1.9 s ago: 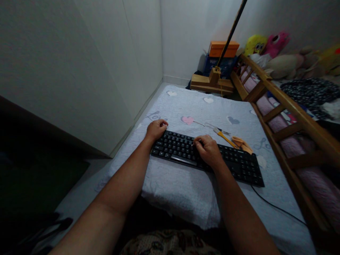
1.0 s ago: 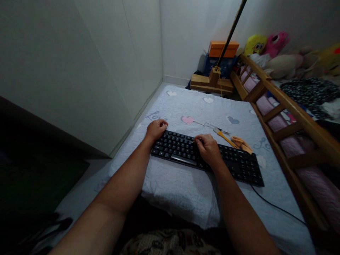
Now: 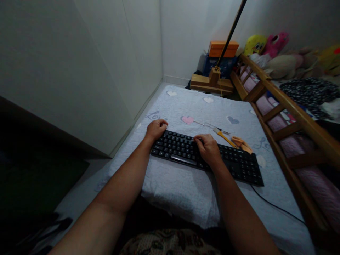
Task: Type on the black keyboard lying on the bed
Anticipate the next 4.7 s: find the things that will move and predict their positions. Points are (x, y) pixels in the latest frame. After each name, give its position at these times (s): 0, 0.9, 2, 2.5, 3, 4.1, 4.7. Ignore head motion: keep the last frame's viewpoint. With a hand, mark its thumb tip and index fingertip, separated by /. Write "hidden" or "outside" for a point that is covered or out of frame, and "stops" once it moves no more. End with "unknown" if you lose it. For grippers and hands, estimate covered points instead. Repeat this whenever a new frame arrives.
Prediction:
right hand: (196, 140)/(193, 141) (192, 139)/(188, 140) (191, 138)/(187, 139) (188, 138)/(184, 139) (191, 138)/(188, 139) (192, 139)/(189, 140) (192, 141)/(189, 143)

